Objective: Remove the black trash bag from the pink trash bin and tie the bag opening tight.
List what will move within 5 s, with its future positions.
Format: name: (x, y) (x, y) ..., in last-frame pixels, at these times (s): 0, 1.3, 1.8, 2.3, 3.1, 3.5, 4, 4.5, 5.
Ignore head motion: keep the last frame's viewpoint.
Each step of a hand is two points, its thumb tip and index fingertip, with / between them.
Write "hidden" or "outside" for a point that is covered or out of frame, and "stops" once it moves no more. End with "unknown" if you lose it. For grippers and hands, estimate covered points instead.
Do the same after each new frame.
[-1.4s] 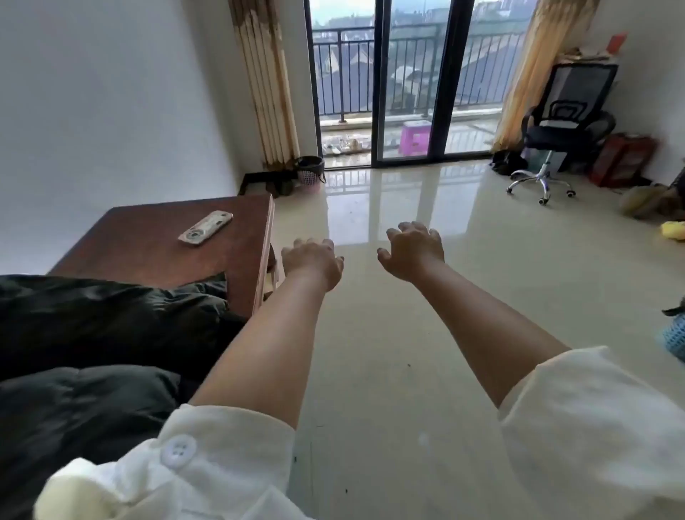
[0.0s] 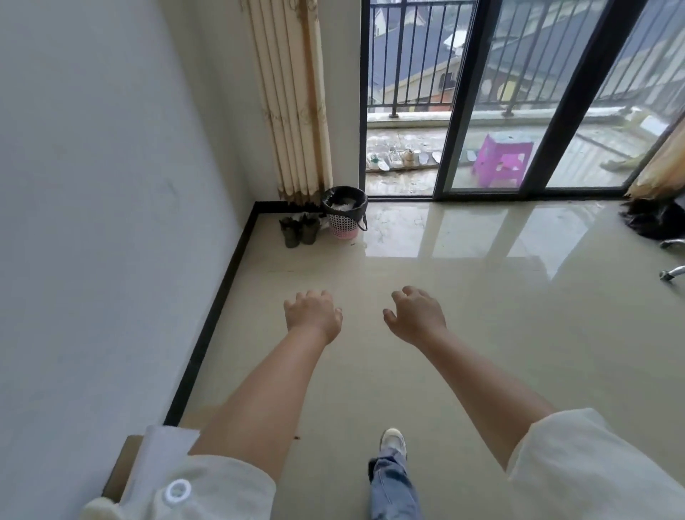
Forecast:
black trash bag: (345, 204) (345, 204) (345, 204) (343, 202) (342, 199) (343, 203) (343, 201) (343, 200) (344, 176)
left hand: (335, 306)/(321, 299) (324, 148)/(320, 152) (331, 205)/(333, 204) (334, 203)/(334, 205) (329, 198)/(327, 200) (316, 203)/(319, 200) (324, 187)/(327, 186) (329, 189)/(330, 190) (352, 142)/(350, 143)
right hand: (388, 309)/(397, 300) (351, 153)/(355, 158) (345, 210)/(347, 208) (346, 204)/(348, 208) (354, 199)/(353, 200) (363, 203)/(363, 197) (365, 188)/(364, 187) (365, 181)/(362, 182) (373, 131)/(369, 131)

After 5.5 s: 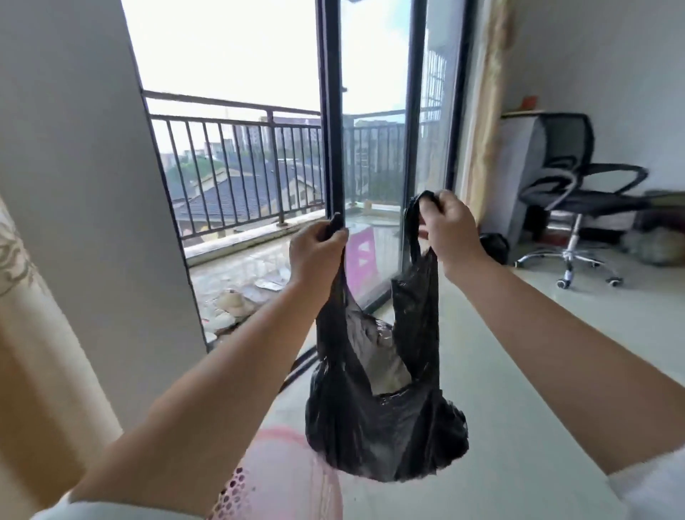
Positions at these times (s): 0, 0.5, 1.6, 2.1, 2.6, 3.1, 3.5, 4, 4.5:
black trash bag: (382, 397) outside outside outside outside outside outside outside outside
left hand: (346, 228)/(346, 222) (437, 382)/(446, 388) (431, 456)/(447, 487) (403, 457)/(420, 474) (436, 504)/(431, 517) (415, 480)/(440, 505) (432, 484)/(438, 502) (454, 499)/outside (426, 502)/(425, 494)
right hand: (422, 200)/(421, 211) (521, 352)/(526, 366) (507, 440)/(527, 459) (505, 424)/(509, 441) (453, 475)/(461, 493) outside (448, 498)/outside outside (455, 504)/(455, 506)

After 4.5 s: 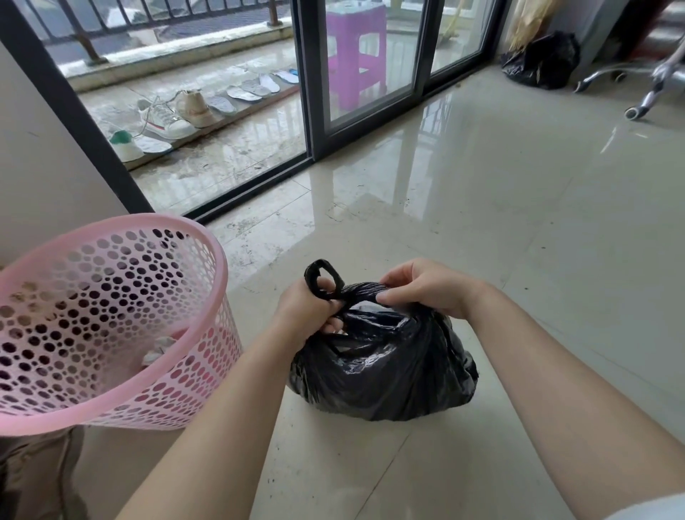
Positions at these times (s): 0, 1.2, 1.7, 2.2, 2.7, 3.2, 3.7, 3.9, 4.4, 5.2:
black trash bag: (383, 360) (390, 364) (402, 397) (401, 393) (393, 400) (381, 438) (381, 435) (381, 439) (380, 437) (358, 346)
left hand: (341, 301)/(341, 294) (318, 284)/(305, 333) (290, 312)/(288, 345) (339, 334)/(339, 324) (382, 297)/(379, 326) (402, 388)/(351, 357) (366, 338)/(356, 361) (358, 335)/(350, 362) (345, 327)/(348, 349) (344, 332)/(344, 318)
right hand: (371, 305)/(369, 306) (415, 300)/(455, 319) (435, 363)/(480, 365) (429, 338)/(435, 348) (415, 328)/(413, 334) (446, 302)/(450, 318) (419, 311)/(400, 289) (436, 245)/(405, 277) (395, 315)/(387, 321) (398, 357)/(417, 375)

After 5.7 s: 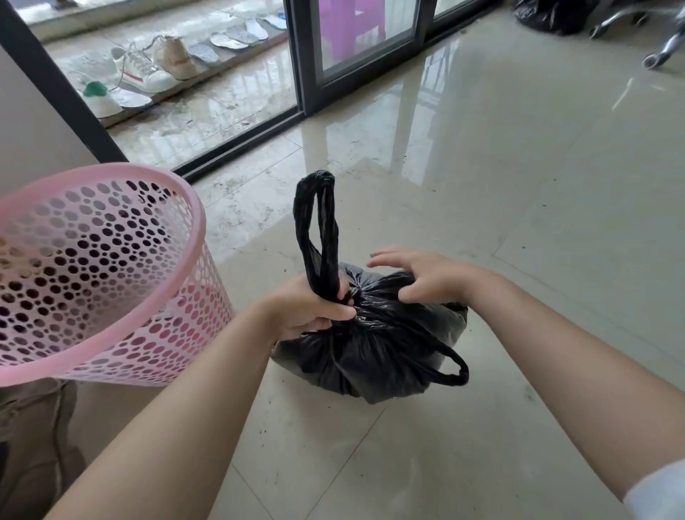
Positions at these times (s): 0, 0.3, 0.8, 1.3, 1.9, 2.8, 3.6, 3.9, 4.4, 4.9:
black trash bag: (372, 338) (385, 350) (379, 355) (384, 357) (387, 355) (376, 383) (362, 381) (360, 384) (367, 373) (554, 177)
left hand: (347, 321)/(335, 302) (347, 307)/(327, 290) (321, 290)/(329, 290) (340, 304)/(340, 298) (329, 285)/(348, 274) (366, 308)/(344, 306) (288, 279)/(312, 313) (329, 286)/(315, 306) (340, 257)/(326, 252) outside/(522, 55)
right hand: (396, 295)/(358, 268) (381, 306)/(376, 312) (370, 308)/(375, 308) (383, 314)/(393, 314) (386, 307)/(392, 307) (372, 294)/(348, 282) (386, 315)/(390, 317) (381, 322)/(387, 323) (409, 290)/(393, 285) outside

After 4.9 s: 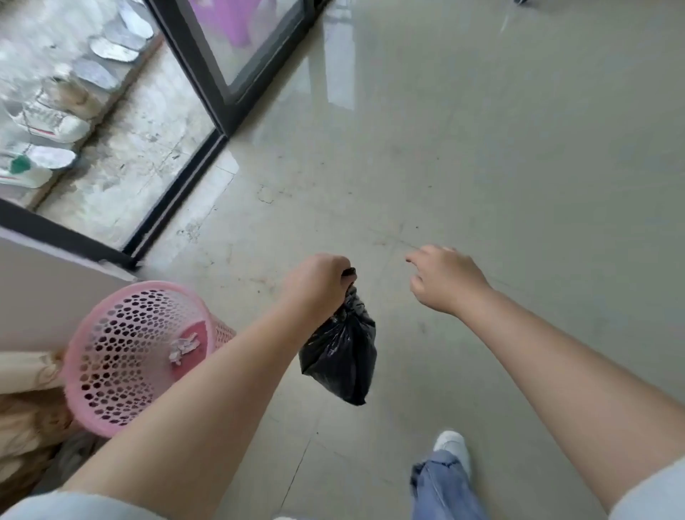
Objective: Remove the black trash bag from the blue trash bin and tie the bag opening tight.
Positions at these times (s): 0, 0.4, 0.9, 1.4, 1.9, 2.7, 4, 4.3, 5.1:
black trash bag: (341, 348) (490, 259) outside outside outside outside outside stops
left hand: (349, 267)/(337, 275) outside unknown

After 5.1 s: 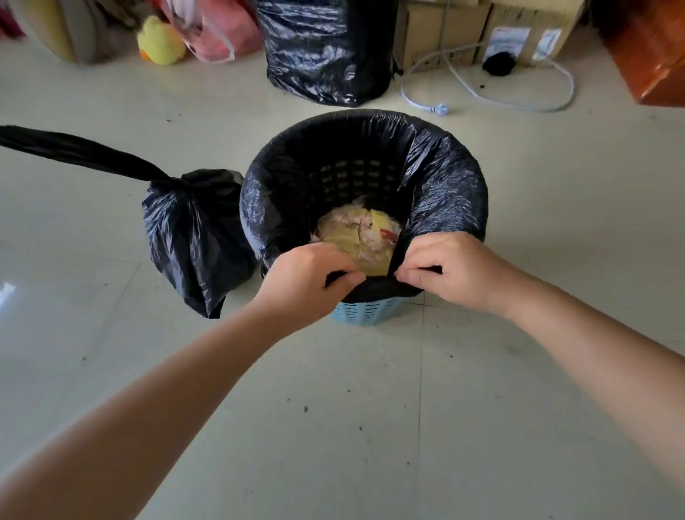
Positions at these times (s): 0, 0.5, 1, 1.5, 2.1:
left hand: (364, 268)/(352, 280) (350, 279)/(320, 266) (301, 241)/(308, 238) (284, 240)/(292, 229) (207, 183)/(224, 190)
right hand: (391, 280)/(393, 285) (388, 277)/(403, 244) (435, 251)/(439, 254) (469, 226)/(467, 215) (526, 182)/(513, 186)

